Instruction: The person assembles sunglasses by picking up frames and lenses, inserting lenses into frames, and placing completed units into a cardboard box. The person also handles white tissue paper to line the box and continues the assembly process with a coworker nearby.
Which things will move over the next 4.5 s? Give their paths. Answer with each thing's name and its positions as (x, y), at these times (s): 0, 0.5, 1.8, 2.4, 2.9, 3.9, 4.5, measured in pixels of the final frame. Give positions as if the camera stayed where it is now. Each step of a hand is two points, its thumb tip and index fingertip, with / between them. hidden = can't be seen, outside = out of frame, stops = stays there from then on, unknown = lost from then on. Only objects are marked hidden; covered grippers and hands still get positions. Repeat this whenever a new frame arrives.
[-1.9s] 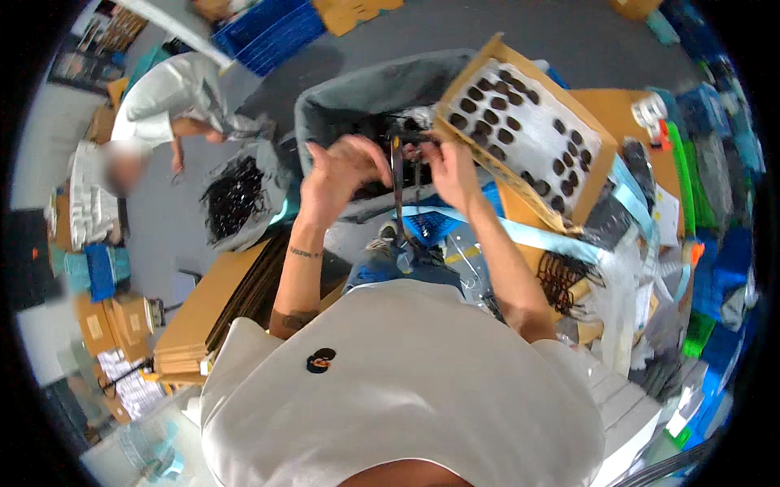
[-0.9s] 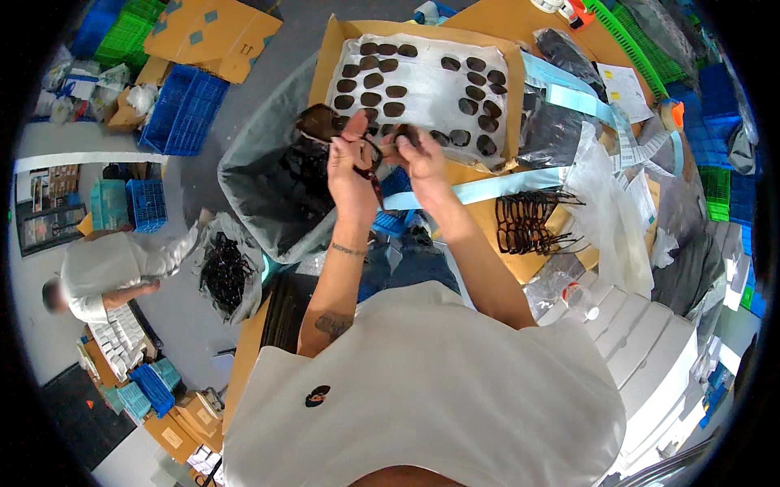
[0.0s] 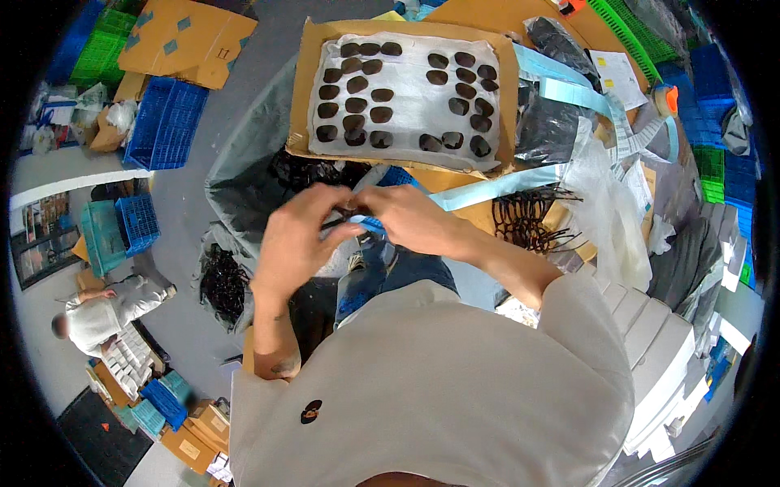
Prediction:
tortoiseshell sunglasses frame: (346, 212) (364, 177) (331, 164) hidden hidden hidden hidden
bunch of dark eyeglass frames: (526, 219) (526, 219) (526, 219) (524, 215) (523, 253) (297, 283) (219, 304)
left hand: (358, 228)/(349, 200) (374, 184)/(367, 157) (341, 180)/(341, 161) (501, 215)/(493, 210) (491, 243)/(483, 233) (273, 307)/(271, 298) (210, 312)/(215, 316)
right hand: (368, 218)/(356, 199) (365, 185)/(359, 166) (413, 231)/(419, 202) (527, 204)/(532, 200) (490, 262)/(509, 243) (301, 307)/(296, 293) (218, 311)/(218, 307)

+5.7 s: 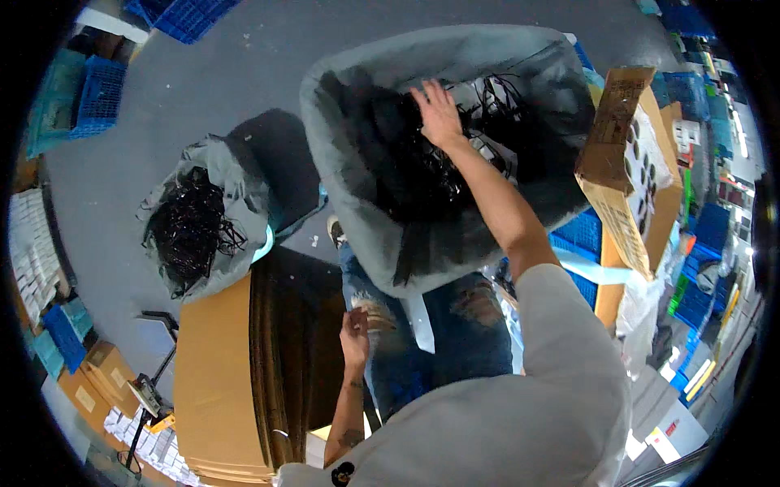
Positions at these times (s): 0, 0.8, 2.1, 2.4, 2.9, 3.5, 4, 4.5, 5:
dark brown sunglasses frame: hidden (573, 297) (646, 286) (636, 249) (640, 220) (652, 285) (633, 244) (608, 209) (602, 262)
left hand: (362, 316)/(360, 308) (590, 326)/(581, 271) (661, 300)/(657, 291) (652, 271)/(649, 262) (655, 229)/(652, 238) (687, 303)/(674, 286) (653, 261)/(650, 249) (627, 215)/(628, 222) (624, 272)/(619, 253)
right hand: (428, 117)/(416, 90) (605, 281)/(596, 283) (648, 306)/(655, 293) (635, 263)/(642, 245) (635, 185)/(633, 185) (645, 299)/(649, 282) (635, 262)/(634, 249) (647, 193)/(650, 187) (666, 202)/(662, 203)

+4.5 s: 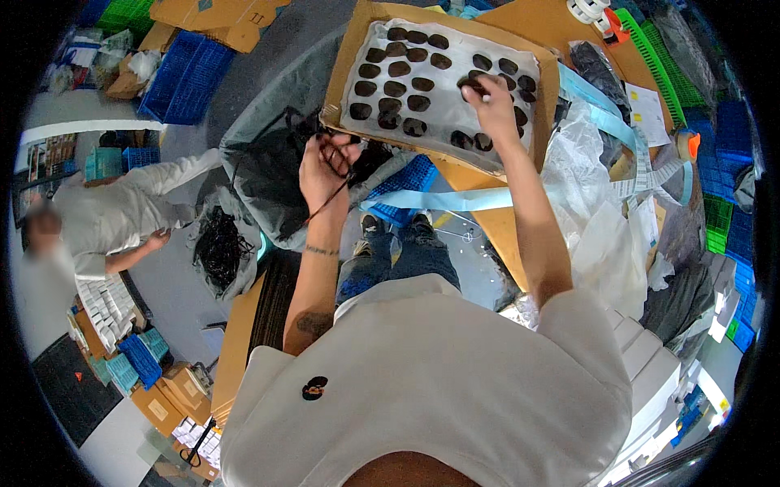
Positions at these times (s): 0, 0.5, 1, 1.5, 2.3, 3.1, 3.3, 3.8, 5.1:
dark brown sunglasses frame: (319, 142) (345, 181) (541, 240) (528, 239) (530, 247) stops
dark brown sunglasses frame: hidden hidden hidden hidden (297, 202) (416, 203) (436, 185) (357, 154) (412, 207)
dark sunglass lens: (472, 85) (447, 84) stops
dark sunglass lens: hidden hidden hidden hidden hidden hidden hidden (485, 112) (476, 126)
left hand: (310, 141)/(328, 142) (344, 181)/(351, 168) (511, 284)/(533, 249) (342, 201)/(344, 190) (300, 180)/(301, 194) (426, 204)/(435, 195) (442, 194)/(445, 190) (350, 157)/(364, 158) (415, 220)/(405, 212)
right hand: (464, 90)/(474, 81) (460, 84)/(470, 87) (536, 248)/(538, 239) (530, 250)/(538, 231) (424, 252)/(416, 242) (428, 211)/(425, 200) (442, 196)/(440, 180) (467, 115)/(478, 98) (427, 224)/(423, 199)

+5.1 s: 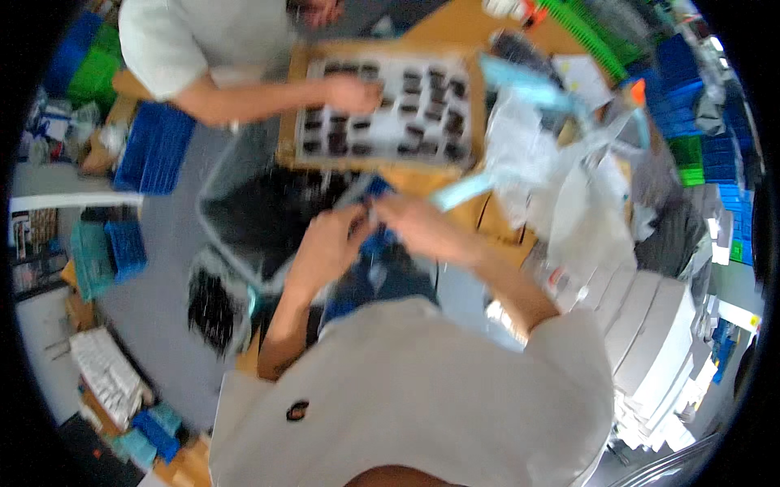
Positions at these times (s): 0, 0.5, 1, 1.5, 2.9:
dark brown sunglasses frame: (368, 214) (415, 205) (326, 217) (305, 242) (485, 235)
dark sunglass lens: hidden hidden (429, 182) (385, 120) (379, 120)
left hand: (372, 223)/(363, 221) (415, 211)/(421, 195) (313, 205)/(330, 196) (299, 239)/(305, 232) (534, 171)/(529, 161)
right hand: (387, 227)/(377, 205) (408, 212)/(403, 196) (414, 189)/(416, 172) (386, 119)/(391, 107) (488, 243)/(490, 235)

